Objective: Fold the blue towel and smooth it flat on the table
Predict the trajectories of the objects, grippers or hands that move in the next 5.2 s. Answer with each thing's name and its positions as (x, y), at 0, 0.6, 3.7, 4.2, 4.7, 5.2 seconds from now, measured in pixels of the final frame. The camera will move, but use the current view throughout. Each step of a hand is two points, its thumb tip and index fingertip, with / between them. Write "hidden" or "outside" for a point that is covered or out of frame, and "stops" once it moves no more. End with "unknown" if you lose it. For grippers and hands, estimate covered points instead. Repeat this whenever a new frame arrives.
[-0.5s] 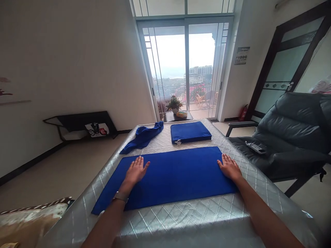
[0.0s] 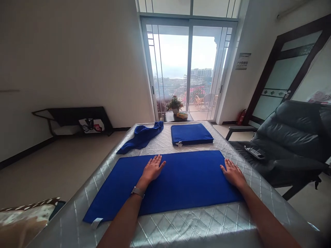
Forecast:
right hand: (222, 167)/(225, 160) (185, 163)/(186, 156) (217, 153)/(216, 151) (220, 152)/(216, 152) stops

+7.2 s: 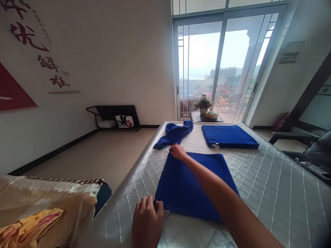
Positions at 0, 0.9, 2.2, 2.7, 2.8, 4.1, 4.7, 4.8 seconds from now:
blue towel with white tag: (194, 185) (198, 185) outside outside (327, 202) (227, 184) (229, 185) (232, 186)
left hand: (157, 200)/(158, 204) (156, 201)/(159, 197) unknown
right hand: (171, 151)/(169, 151) (199, 143)/(195, 140) outside (317, 97)/(308, 96) (269, 107)/(264, 104) (288, 227)/(276, 224) (297, 228)/(282, 220) (299, 229)/(288, 221)

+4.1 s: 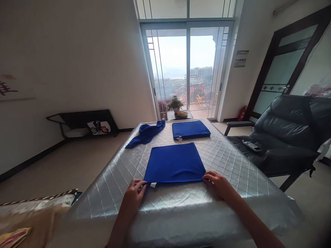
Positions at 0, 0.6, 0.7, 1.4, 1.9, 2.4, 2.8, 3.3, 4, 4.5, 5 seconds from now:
blue towel with white tag: (175, 163) (174, 162) (175, 163) (178, 200) (183, 197) (175, 152) (176, 160) stops
right hand: (205, 179)/(201, 180) (207, 177)/(202, 176) (207, 178)/(204, 175) (249, 189)/(245, 180) (222, 146)/(217, 141) (207, 159)/(203, 158) (206, 174)/(203, 175) (206, 175)/(202, 177) (193, 167)/(194, 159) (194, 168)/(196, 159) (196, 168)/(196, 159)

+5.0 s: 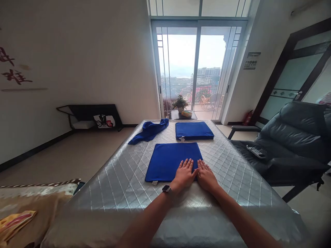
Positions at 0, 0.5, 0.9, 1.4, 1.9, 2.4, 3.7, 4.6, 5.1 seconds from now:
left hand: (198, 170)/(194, 161) (163, 174)/(157, 164) unknown

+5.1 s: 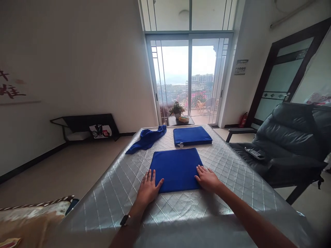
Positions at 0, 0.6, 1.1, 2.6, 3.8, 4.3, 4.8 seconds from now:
left hand: (163, 179)/(153, 170) (162, 179)/(151, 172) (188, 171)/(183, 163) (159, 164)/(152, 161) (196, 156)/(193, 152) (178, 155)/(174, 151) (163, 156)/(157, 152)
right hand: (195, 175)/(196, 167) (192, 163)/(194, 157) (192, 163)/(194, 156) (192, 158)/(193, 154) (192, 155)/(192, 150) stops

